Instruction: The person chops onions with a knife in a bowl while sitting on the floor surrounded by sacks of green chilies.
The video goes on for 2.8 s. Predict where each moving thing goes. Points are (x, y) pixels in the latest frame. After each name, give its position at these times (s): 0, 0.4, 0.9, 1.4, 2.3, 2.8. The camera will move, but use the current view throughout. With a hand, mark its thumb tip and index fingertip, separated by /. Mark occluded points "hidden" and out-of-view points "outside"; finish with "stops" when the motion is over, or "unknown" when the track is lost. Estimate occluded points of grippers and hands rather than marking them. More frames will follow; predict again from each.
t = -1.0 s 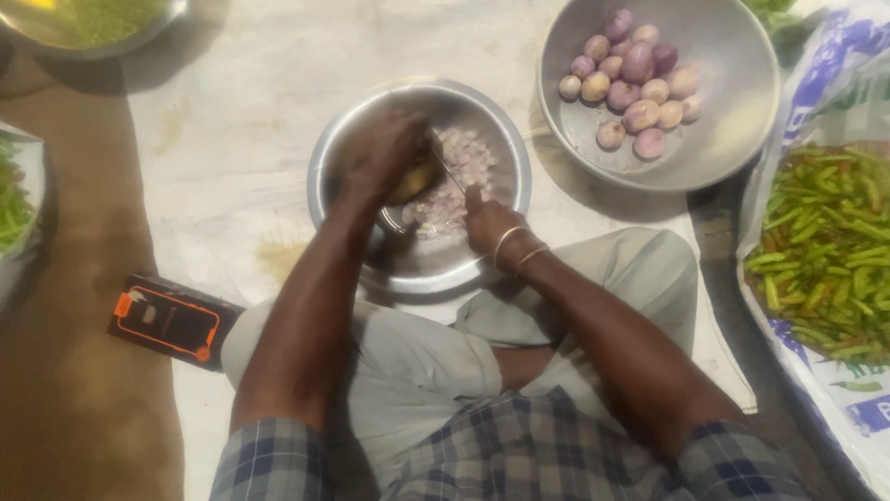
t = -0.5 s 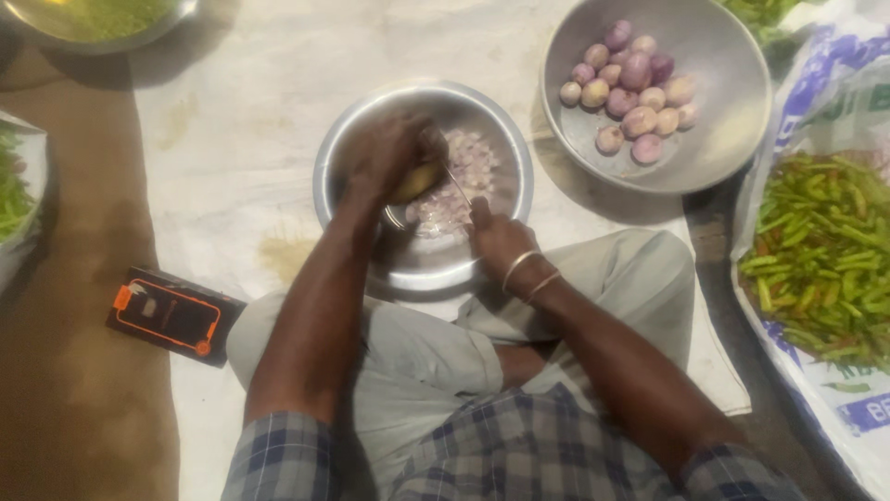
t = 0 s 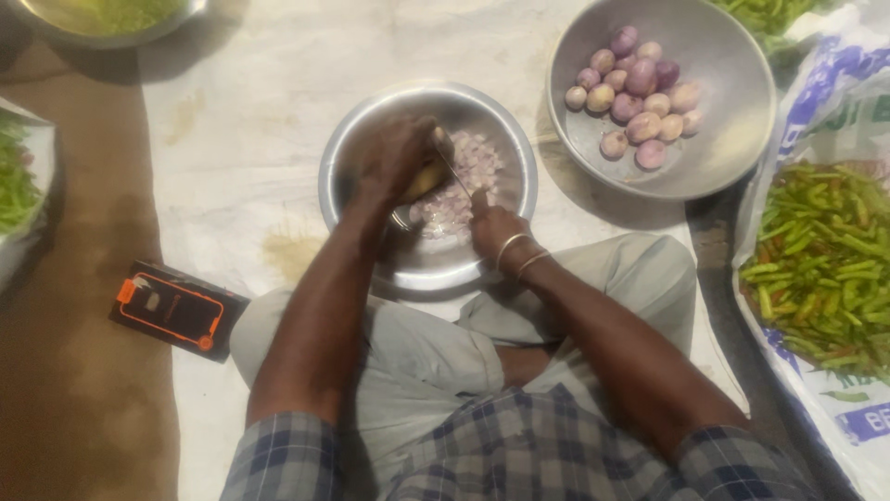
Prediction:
right hand: (475, 219)/(482, 193) (472, 227)/(483, 207) (472, 220)/(473, 200) (467, 194)/(471, 231) (481, 232)/(485, 208) (475, 227)/(481, 211)

